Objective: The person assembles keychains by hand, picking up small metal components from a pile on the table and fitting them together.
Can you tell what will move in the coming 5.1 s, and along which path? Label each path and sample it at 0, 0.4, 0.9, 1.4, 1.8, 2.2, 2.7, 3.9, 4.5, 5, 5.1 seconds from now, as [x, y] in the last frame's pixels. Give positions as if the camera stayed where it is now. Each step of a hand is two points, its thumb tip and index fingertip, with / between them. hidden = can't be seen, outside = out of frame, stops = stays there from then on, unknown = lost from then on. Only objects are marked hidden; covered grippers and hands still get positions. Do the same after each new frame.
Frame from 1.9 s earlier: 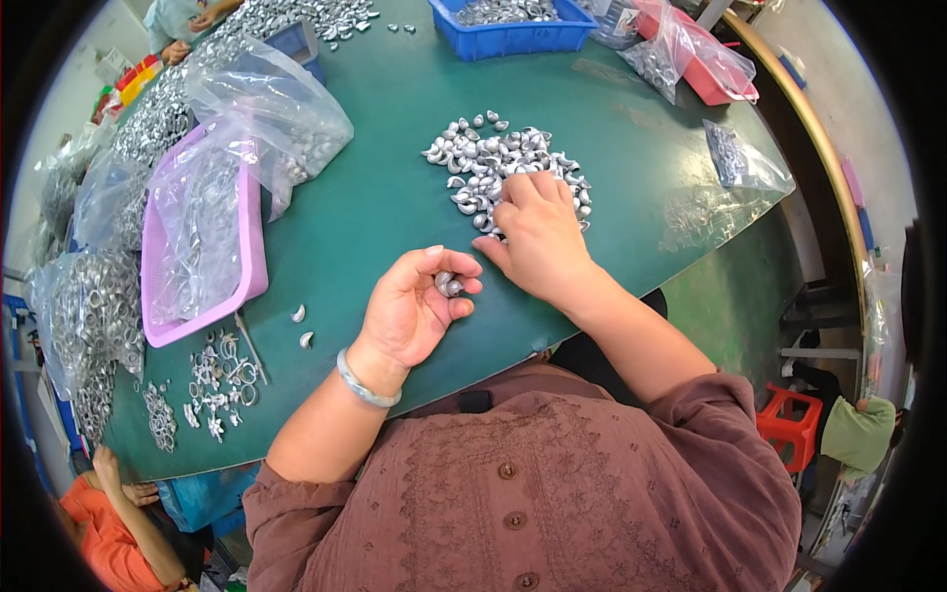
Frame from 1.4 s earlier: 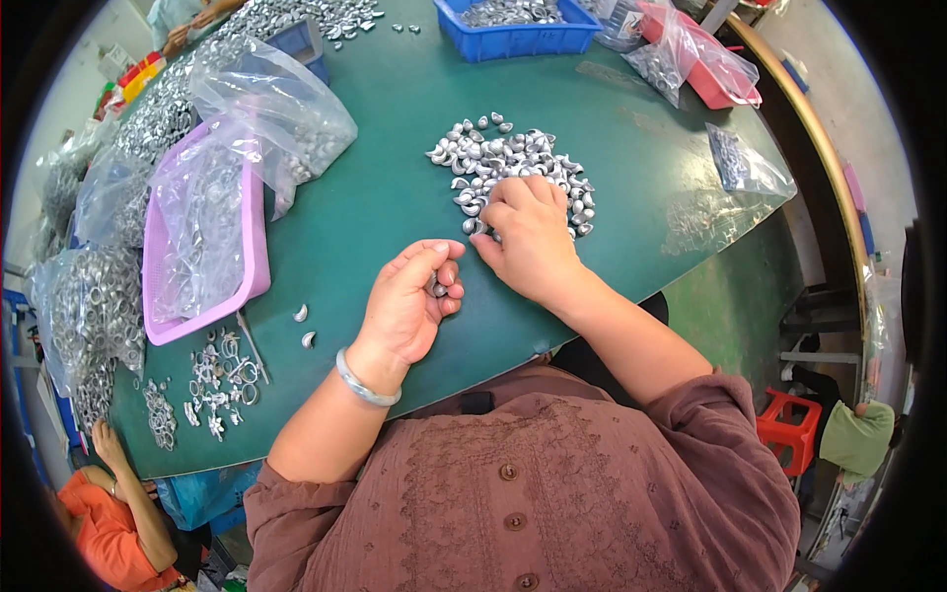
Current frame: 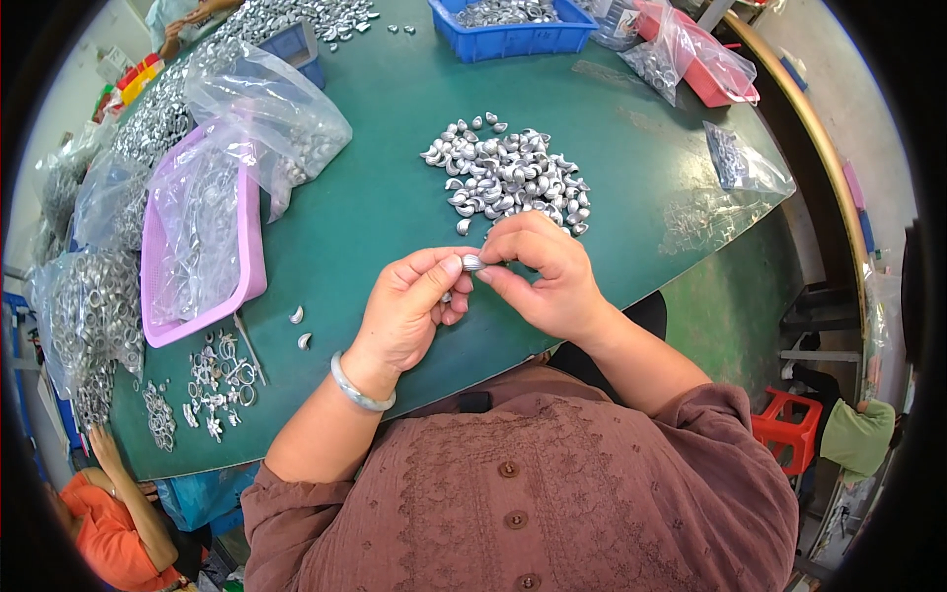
handful of silver metal shells: [445, 297] [444, 300] [445, 303] [445, 303] [446, 303] [446, 303] [447, 303] [426, 284] [435, 292] stops
silver metal shell: [463, 226] [463, 226] [463, 226] [463, 226] [463, 226] [463, 226] [463, 226] [451, 233] [454, 252] [457, 257] [458, 260]
left hand: [452, 257]/[472, 256] [453, 256]/[470, 268] [458, 258]/[470, 267] [461, 262]/[471, 270] [461, 261]/[471, 269] [455, 256]/[471, 274] [454, 252]/[472, 270] [430, 242]/[441, 243] [434, 246]/[449, 257] [441, 252]/[452, 264] [441, 254]/[450, 265]
right hand: [490, 272]/[495, 259] [484, 272]/[492, 262] [482, 274]/[486, 262] [484, 268]/[483, 261] [484, 270]/[483, 261] [481, 274]/[483, 264] [486, 261]/[490, 253] [472, 241]/[462, 227] [472, 263]/[462, 222] [477, 263]/[468, 214] [477, 267]/[468, 214]

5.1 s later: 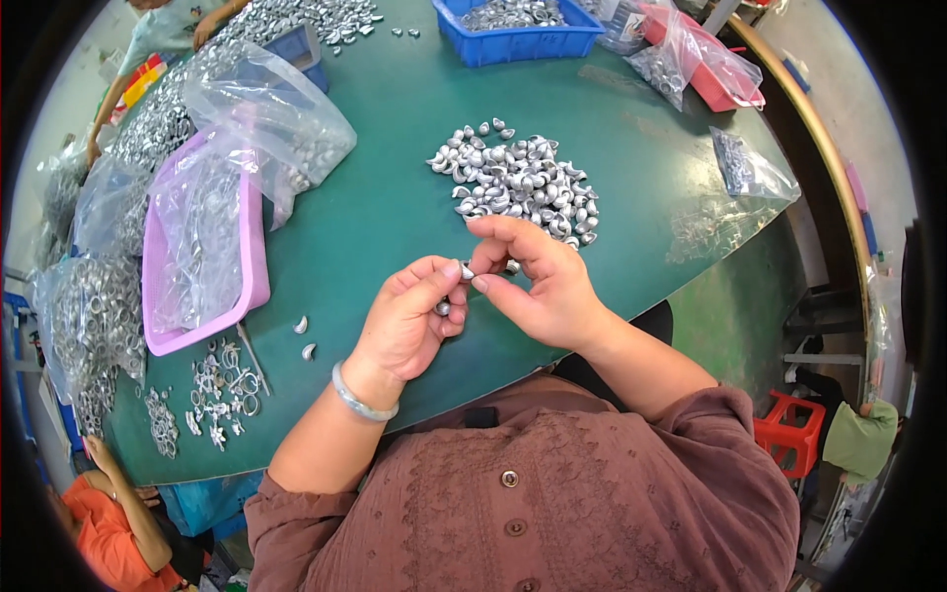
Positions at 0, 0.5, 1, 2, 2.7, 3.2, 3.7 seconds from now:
left hand: [449, 264]/[458, 276] [449, 261]/[461, 273] [443, 263]/[469, 257] [458, 270]/[483, 268] [471, 278]/[483, 271] [467, 279]/[484, 267] [437, 261]/[459, 252]
right hand: [485, 278]/[476, 224] [487, 274]/[476, 226] [527, 256]/[522, 245] [503, 272]/[507, 266] [495, 278]/[491, 264] [520, 253]/[517, 236] [507, 255]/[514, 247]

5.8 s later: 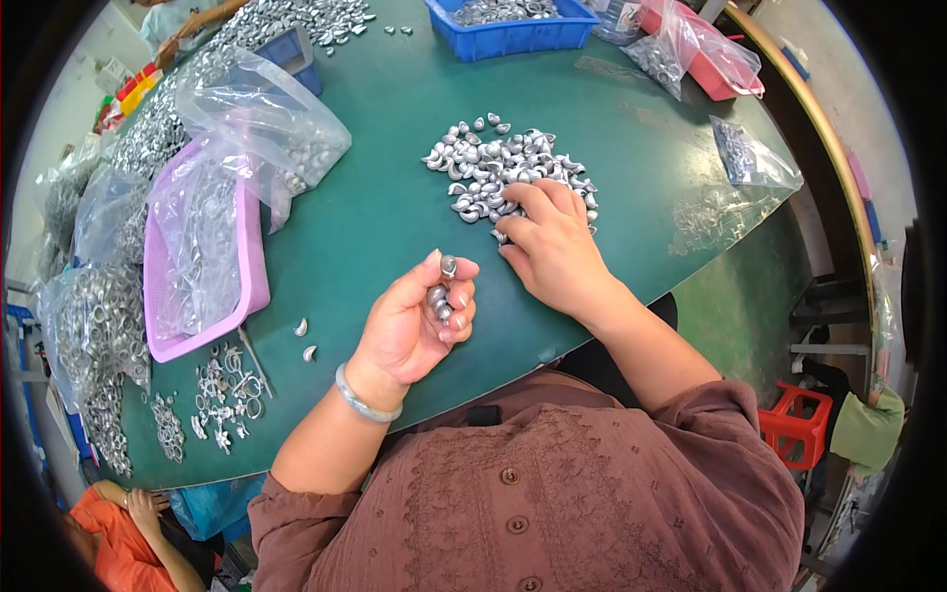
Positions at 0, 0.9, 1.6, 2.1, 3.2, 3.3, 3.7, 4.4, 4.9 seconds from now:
handful of silver metal shells: [440, 303] [448, 317] [448, 316] [448, 317] [456, 310] [456, 313] [440, 297] [444, 311] [444, 299]
silver metal shell: [502, 237] [486, 267] [484, 275] [476, 278] hidden hidden hidden hidden hidden
silver metal shell: hidden hidden hidden hidden [501, 262] [498, 270] [484, 282] [460, 268] hidden
left hand: [432, 255]/[467, 269] [463, 272]/[476, 274] [460, 269]/[474, 278] [462, 273]/[476, 273] [459, 270]/[473, 270] [463, 272]/[477, 274] [475, 284]/[483, 275] [447, 261]/[479, 266] [432, 257]/[461, 261]
right hand: [510, 249]/[510, 231] [499, 274]/[492, 241] [498, 283]/[484, 241] [510, 271]/[503, 219] [515, 264]/[506, 247] [509, 270]/[499, 248] [499, 286]/[480, 247] [542, 272]/[540, 253] [541, 277]/[544, 261]

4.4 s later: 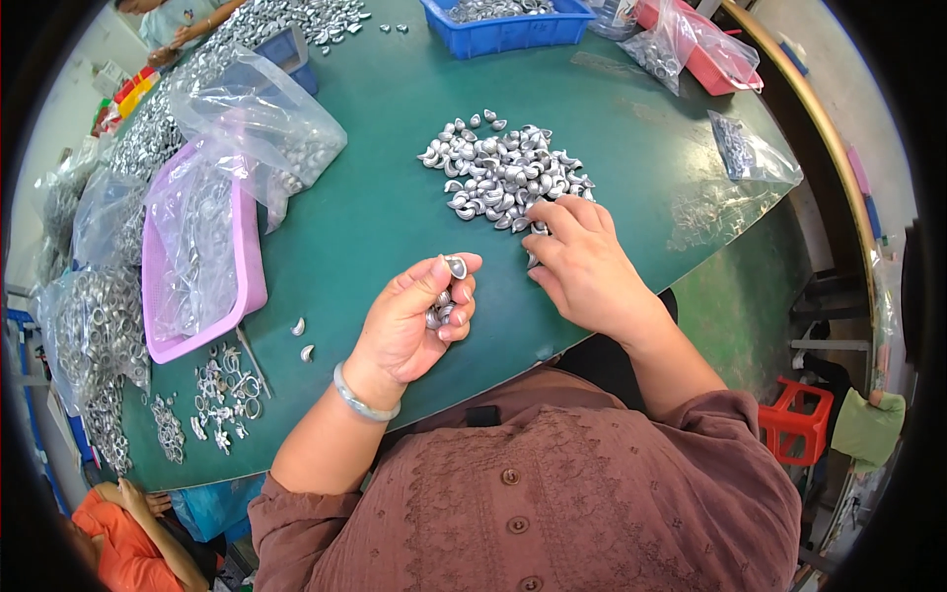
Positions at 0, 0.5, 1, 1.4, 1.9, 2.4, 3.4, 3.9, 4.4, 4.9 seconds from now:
silver metal shell: hidden hidden hidden [526, 284] [507, 275] [495, 277] [484, 277] [484, 272] [480, 271] [485, 282]
left hand: [442, 259]/[474, 264] [427, 255]/[456, 259] [449, 261]/[467, 271] [445, 260]/[466, 272] [472, 280]/[482, 278] [479, 287]/[485, 278] [483, 287]/[481, 275] [476, 283]/[485, 270] [470, 276]/[483, 264] [468, 271]/[482, 276]
right hand: [539, 269]/[537, 250] [538, 274]/[541, 258] [528, 259]/[520, 251] [538, 275]/[538, 261] [523, 288]/[523, 280] [508, 285]/[506, 277] [497, 285]/[490, 277] [496, 273]/[486, 278] [490, 275]/[487, 275] [492, 284]/[494, 272]

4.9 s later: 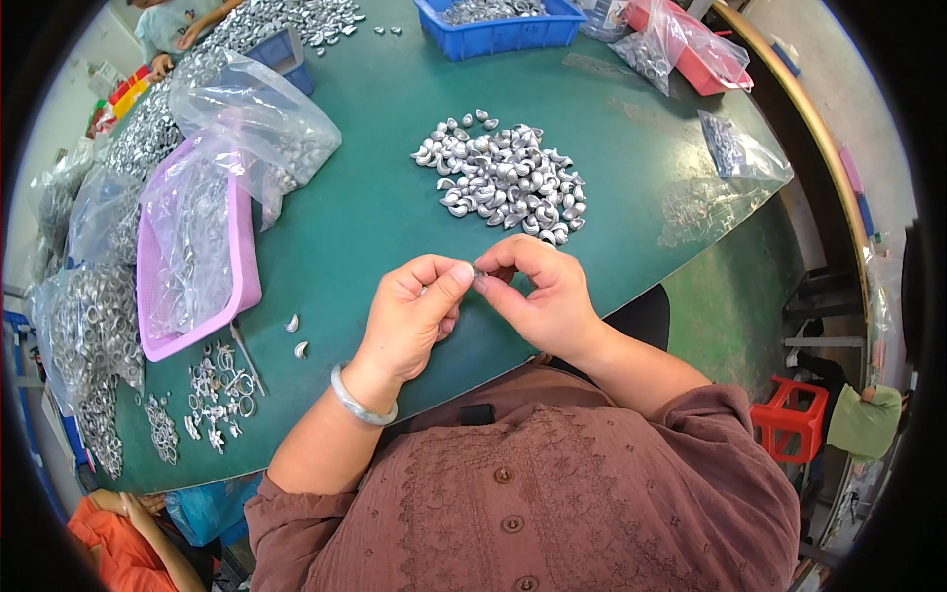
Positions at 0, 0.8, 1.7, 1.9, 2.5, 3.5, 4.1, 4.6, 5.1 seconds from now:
handful of silver metal shells: hidden hidden [433, 315] [433, 310] [332, 229] hidden hidden hidden hidden
silver metal shell: [478, 277] [476, 269] [461, 269] [451, 268] hidden hidden hidden hidden hidden
silver metal shell: hidden hidden hidden hidden hidden [537, 273] [530, 284] [495, 276] [475, 274]
clear plastic bag of metal parts: [263, 124] [263, 124] [263, 124] [263, 124] [263, 124] [318, 139] [287, 153] stops
left hand: [461, 266]/[475, 271] [465, 271]/[476, 267] [449, 261]/[472, 265] [443, 259]/[463, 266] [335, 168]/[358, 169] [313, 98]/[310, 88] [531, 302]/[528, 275] [484, 272]/[505, 267] [470, 274]/[495, 274]
right hand: [485, 278]/[487, 267] [487, 279]/[489, 260] [486, 279]/[484, 243] [481, 280]/[474, 251] [514, 258]/[510, 234] [543, 290]/[551, 274] [545, 286]/[552, 273] [544, 289]/[552, 271] [566, 287]/[561, 258]

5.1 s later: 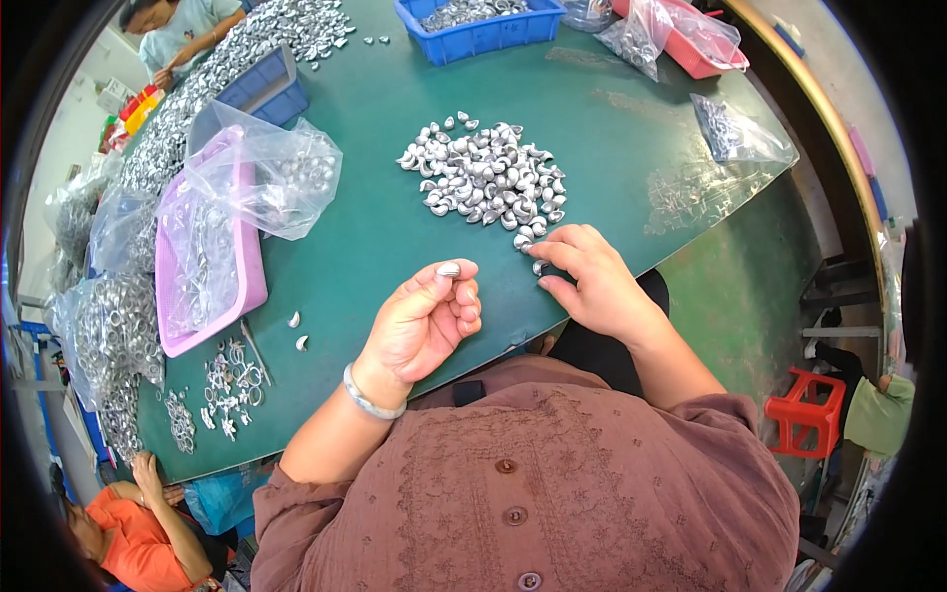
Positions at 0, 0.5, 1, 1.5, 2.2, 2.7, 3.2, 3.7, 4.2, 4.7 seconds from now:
silver metal shell: [448, 269] [452, 279] [459, 292] [464, 302] [473, 317] [469, 312] [466, 308] [462, 303] [460, 309] [474, 317]
silver metal shell: [539, 268] [536, 269] [531, 271] [504, 283] [486, 283] [495, 288] [486, 286] [468, 295] [467, 305] hidden
silver metal shell: hidden hidden hidden hidden hidden [518, 246] [518, 246] [519, 247] [512, 259] [497, 281]
left hand: [443, 270]/[468, 268] [445, 272]/[448, 279] [441, 269]/[463, 262] [481, 277]/[491, 279] [474, 278]/[493, 286] [488, 296]/[492, 277] [475, 288]/[491, 271] [457, 276]/[472, 276] [470, 272]/[484, 277] [485, 280]/[494, 287]
right hand: [548, 279]/[539, 251] [548, 275]/[547, 261] [544, 271]/[545, 262] [514, 278]/[515, 272] [515, 284]/[512, 266] [514, 289]/[515, 281] [517, 286]/[513, 278] [531, 251]/[531, 238] [528, 259]/[528, 252] [514, 285]/[516, 275]

